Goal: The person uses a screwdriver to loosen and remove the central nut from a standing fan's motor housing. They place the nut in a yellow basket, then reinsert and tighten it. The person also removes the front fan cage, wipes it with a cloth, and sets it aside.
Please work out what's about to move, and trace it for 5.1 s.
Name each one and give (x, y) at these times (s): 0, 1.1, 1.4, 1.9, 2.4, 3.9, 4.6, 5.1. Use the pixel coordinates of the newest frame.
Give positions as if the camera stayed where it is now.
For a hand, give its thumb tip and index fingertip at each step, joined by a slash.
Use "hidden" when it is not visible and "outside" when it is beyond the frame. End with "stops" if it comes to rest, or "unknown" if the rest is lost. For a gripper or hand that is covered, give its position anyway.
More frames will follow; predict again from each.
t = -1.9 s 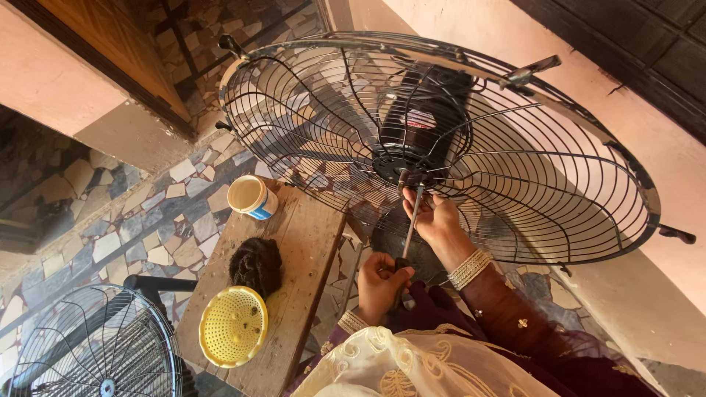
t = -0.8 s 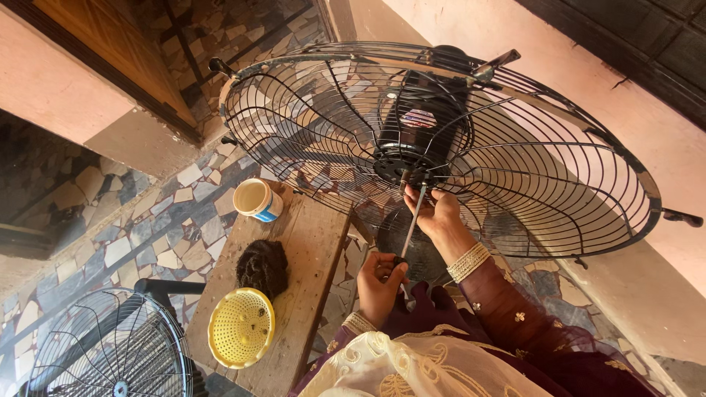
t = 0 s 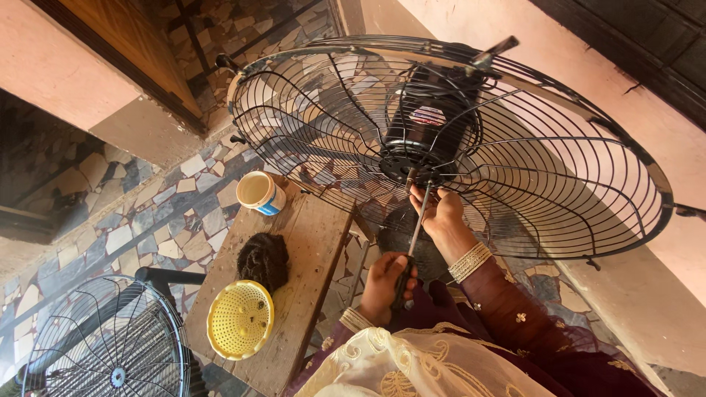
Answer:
black-handled screwdriver: (413, 247) (411, 246) (412, 246) (412, 245) (409, 244) (326, 263) (302, 245) (303, 245)
left hand: (401, 257)/(409, 258) (415, 260)/(407, 257) (402, 253)/(414, 257) (401, 250)/(417, 258) (399, 247)/(407, 260) (345, 275)/(334, 270) (305, 256)/(299, 251) (409, 215)/(409, 211)

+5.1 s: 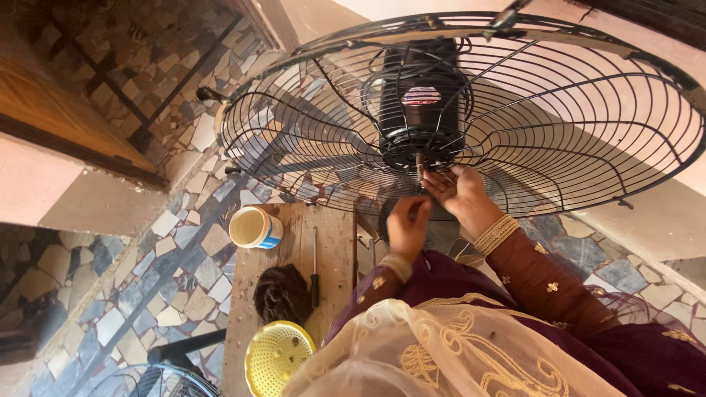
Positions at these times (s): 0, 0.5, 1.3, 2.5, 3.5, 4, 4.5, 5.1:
black wire fan cage with rim clips: (441, 130) (432, 126) (430, 128) (426, 131) (422, 134) (423, 134) (426, 130) (419, 133)
left hand: (426, 207)/(424, 202) (444, 161)/(435, 166) (445, 162)/(436, 165) (442, 162)/(440, 166) (433, 165)/(441, 166) (439, 168)/(435, 170) (437, 166)/(438, 169) (433, 166)/(438, 168)

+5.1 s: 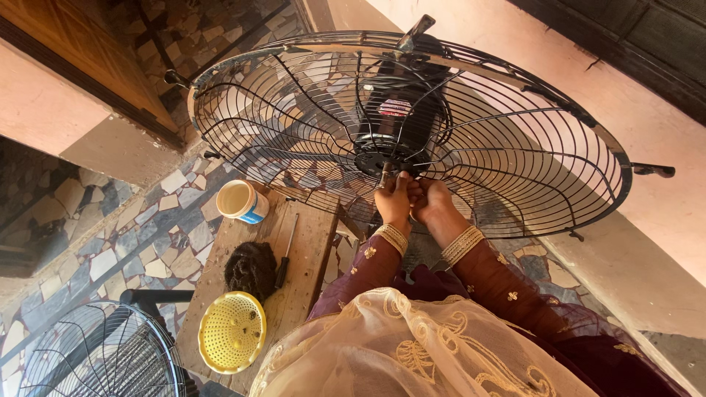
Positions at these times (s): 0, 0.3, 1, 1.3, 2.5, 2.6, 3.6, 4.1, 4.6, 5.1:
black wire fan cage with rim clips: (403, 141) (404, 142) (404, 142) (404, 143) (412, 140) (412, 141) (426, 153) (407, 140) (411, 136) (420, 145)
small metal fastener: hidden hidden hidden hidden (385, 213) (378, 224) (259, 326) hidden hidden hidden
left hand: (404, 174)/(409, 177) (408, 175)/(410, 178) (404, 176)/(408, 180) (404, 177)/(410, 179) (370, 218)/(380, 213) (363, 226)/(373, 222) (251, 323)/(248, 327) (240, 317)/(236, 320) (271, 222)/(246, 214) (293, 190)/(287, 188)
right hand: (423, 183)/(413, 180) (424, 181)/(414, 178) (423, 183)/(414, 181) (422, 183)/(415, 181) (424, 177)/(405, 177) (424, 178)/(406, 179) (444, 183)/(431, 178) (419, 172)/(413, 162) (412, 163)/(400, 167) (418, 173)/(406, 177)

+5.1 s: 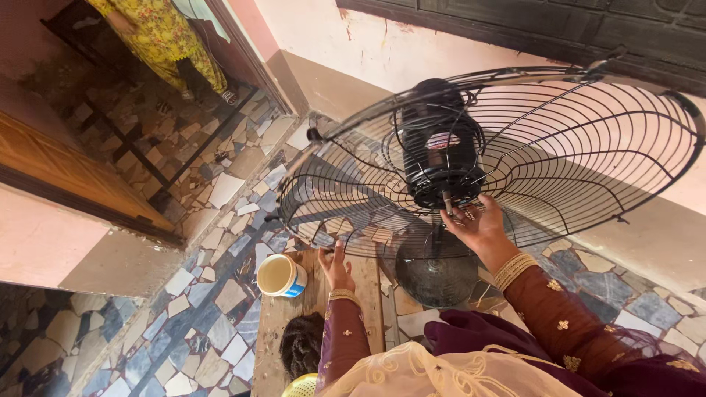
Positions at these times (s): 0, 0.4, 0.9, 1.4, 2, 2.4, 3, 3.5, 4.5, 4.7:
black wire fan cage with rim clips: (463, 171) (467, 180) (466, 179) (469, 205) (493, 291) (507, 378) outside outside outside outside
left hand: (340, 246)/(330, 247) (335, 252)/(331, 251) (328, 251)/(329, 250) (324, 268)/(322, 270) (336, 347)/(333, 330) outside outside outside outside outside
right hand: (478, 197)/(464, 204) (486, 194)/(470, 204) (485, 198)/(467, 205) (490, 217)/(474, 225) (512, 287)/(493, 292) (508, 333)/(487, 336) outside outside outside outside

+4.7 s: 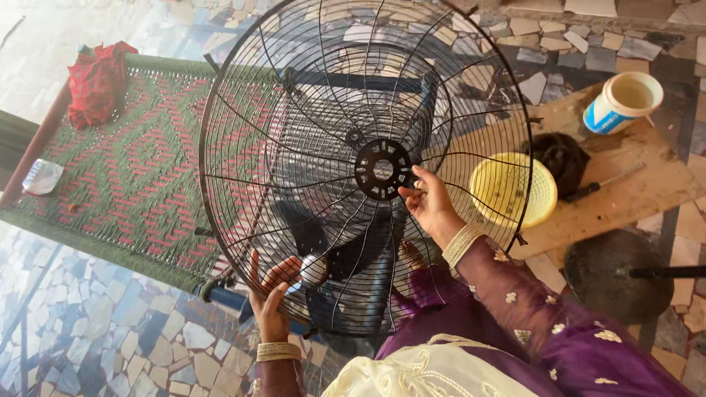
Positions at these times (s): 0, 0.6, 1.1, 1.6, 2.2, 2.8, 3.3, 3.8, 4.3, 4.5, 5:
black wire fan cage with rim clips: (378, 168) (355, 133) (353, 138) (361, 145) (360, 136) (355, 141) stops
left hand: (284, 284)/(256, 252) (280, 208)/(268, 188) (282, 197)/(274, 182) (291, 196)/(287, 190) (290, 194)/(277, 195) (320, 208)/(307, 201) (381, 251)/(371, 230) (407, 276)/(391, 255) (454, 311)/(433, 276) (501, 293)/(482, 256) (547, 246)/(531, 218)
right hand: (417, 168)/(415, 176) (375, 121)/(380, 132) (367, 128)/(369, 139) (369, 132)/(372, 139) (378, 197)/(378, 191) (405, 253)/(405, 241) (403, 257)/(402, 240) (413, 275)/(416, 241) (462, 308)/(478, 268) (505, 292)/(513, 258) (582, 226)/(582, 217)

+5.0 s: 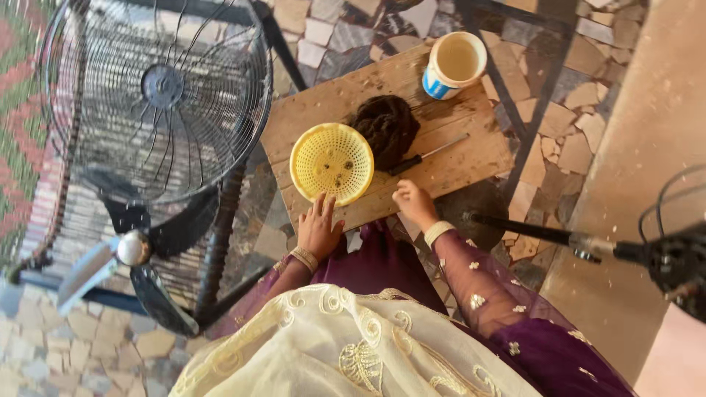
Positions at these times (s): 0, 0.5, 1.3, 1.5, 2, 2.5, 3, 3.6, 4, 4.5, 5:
dark brown cloth: (385, 128) (405, 113) (434, 125) (432, 139) (416, 185) (393, 196) (350, 228) (377, 225) (347, 225) (286, 193) (275, 192)
yellow plastic basket: (332, 164) (332, 164) (332, 164) (332, 164) (332, 164) (332, 164) (332, 164) (337, 156) (353, 139) (365, 132) (365, 132)
left hand: (343, 225)/(333, 197) (344, 216)/(332, 193) (351, 167)/(336, 159) (380, 145)/(381, 143) (390, 148)/(417, 153) (383, 177)/(372, 152) (320, 198)/(318, 202) (317, 191)/(305, 186) (334, 179)/(330, 170) (234, 216)/(235, 213) (176, 256)/(149, 267)
right hand: (395, 195)/(401, 184) (393, 155)/(406, 114) (471, 102)/(449, 103) (460, 133)/(427, 139) (454, 193)/(440, 198) (382, 191)/(372, 180) (358, 203)/(368, 207) (398, 209)/(393, 211) (363, 211)/(355, 209) (290, 202)/(299, 191) (207, 215)/(210, 208)

